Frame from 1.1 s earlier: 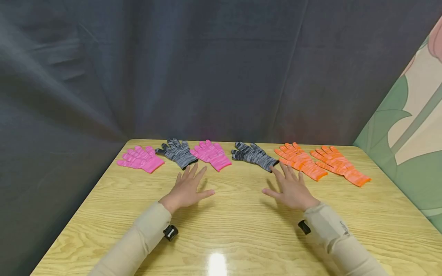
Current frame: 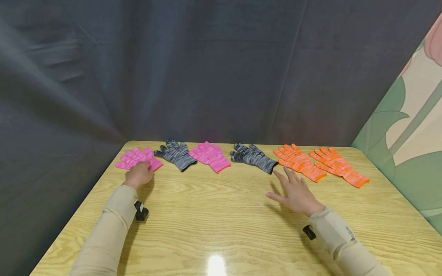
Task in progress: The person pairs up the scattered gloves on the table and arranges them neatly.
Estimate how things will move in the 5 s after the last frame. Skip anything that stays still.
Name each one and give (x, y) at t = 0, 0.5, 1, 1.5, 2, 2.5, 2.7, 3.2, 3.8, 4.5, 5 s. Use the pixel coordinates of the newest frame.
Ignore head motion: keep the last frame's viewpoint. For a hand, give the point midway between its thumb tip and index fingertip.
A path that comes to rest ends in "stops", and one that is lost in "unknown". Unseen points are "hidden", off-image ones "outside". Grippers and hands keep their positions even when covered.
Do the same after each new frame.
pink knit glove: (140, 159) (140, 161) (141, 160) (154, 158) (180, 170) (190, 193) (190, 195) stops
left hand: (156, 165) (154, 175) (151, 175) (152, 162) (174, 176) (185, 204) (184, 210) (186, 216) stops

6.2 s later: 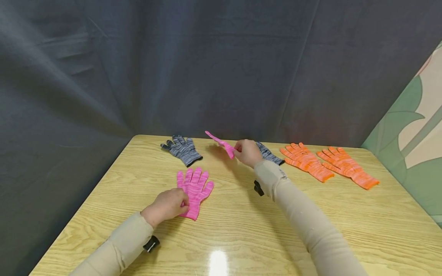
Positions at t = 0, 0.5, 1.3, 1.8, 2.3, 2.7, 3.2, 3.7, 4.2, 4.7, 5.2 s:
pink knit glove: (223, 144) (229, 141) (225, 145) (227, 150) (226, 154) (224, 158) (221, 162) (215, 166) (209, 169) (201, 174) (197, 176)
left hand: (191, 211) (192, 210) (193, 209) (193, 209) (194, 209) (194, 209) (193, 209) (192, 210) (204, 191) (201, 181) (190, 205)
right hand: (239, 152) (244, 149) (242, 155) (242, 160) (242, 166) (241, 170) (238, 174) (232, 177) (227, 181) (218, 185) (212, 187)

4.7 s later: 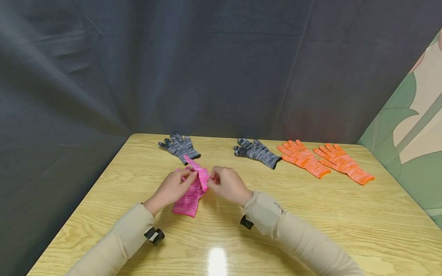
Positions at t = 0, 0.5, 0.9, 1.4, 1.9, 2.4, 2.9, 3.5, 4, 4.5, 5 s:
pink knit glove: (199, 172) (195, 173) (190, 177) (190, 181) (190, 182) (189, 183) (189, 184) (190, 186) stops
left hand: (199, 179) (188, 203) (188, 204) (186, 204) (181, 207) (180, 208) (178, 207) (176, 206) (178, 204) (182, 207) (183, 206)
right hand: (216, 182) (210, 185) (204, 189) (199, 197) (199, 199) (196, 199) (194, 202) (193, 206) (198, 215) (200, 214) (205, 213)

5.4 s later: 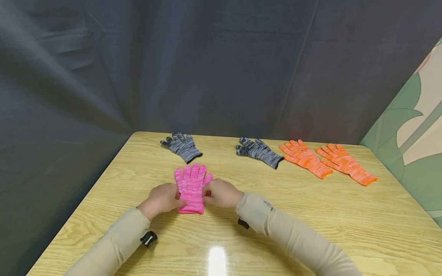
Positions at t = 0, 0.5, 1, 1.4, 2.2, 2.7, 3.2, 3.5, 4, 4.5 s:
left hand: (187, 203) (205, 214) (206, 215) (206, 215) (205, 215) (205, 215) (206, 213) (208, 203) stops
right hand: (208, 201) (218, 179) stops

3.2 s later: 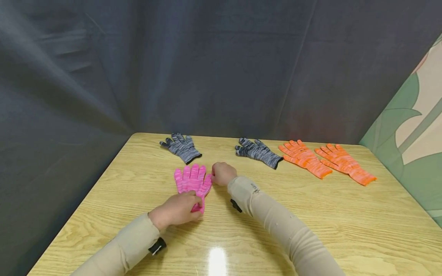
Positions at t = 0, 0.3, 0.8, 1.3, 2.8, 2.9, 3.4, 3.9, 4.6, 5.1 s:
gray and black knit glove: (182, 148) (182, 148) (182, 148) (182, 148) (182, 149) (183, 150) (187, 150) (189, 149) (190, 141) (194, 138)
left hand: (206, 213) (207, 203) stops
right hand: (218, 178) (217, 177) (218, 178) (217, 177) (202, 160) (204, 161) (205, 160) (206, 158) (206, 144) (209, 137)

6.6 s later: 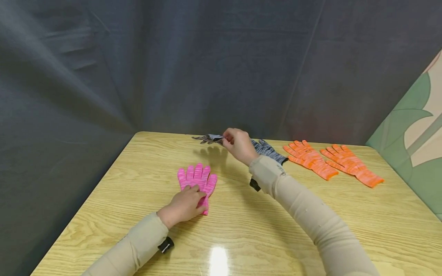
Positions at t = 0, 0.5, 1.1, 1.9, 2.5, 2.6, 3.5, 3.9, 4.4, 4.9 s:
gray and black knit glove: (211, 139) (216, 141) (228, 146) (237, 151) (242, 156) (243, 157) (239, 180) (241, 187) (241, 191) (240, 194)
right hand: (227, 139) (233, 141) (243, 146) (254, 153) (259, 158) (260, 160) (251, 194) (250, 208) (249, 215) (249, 218)

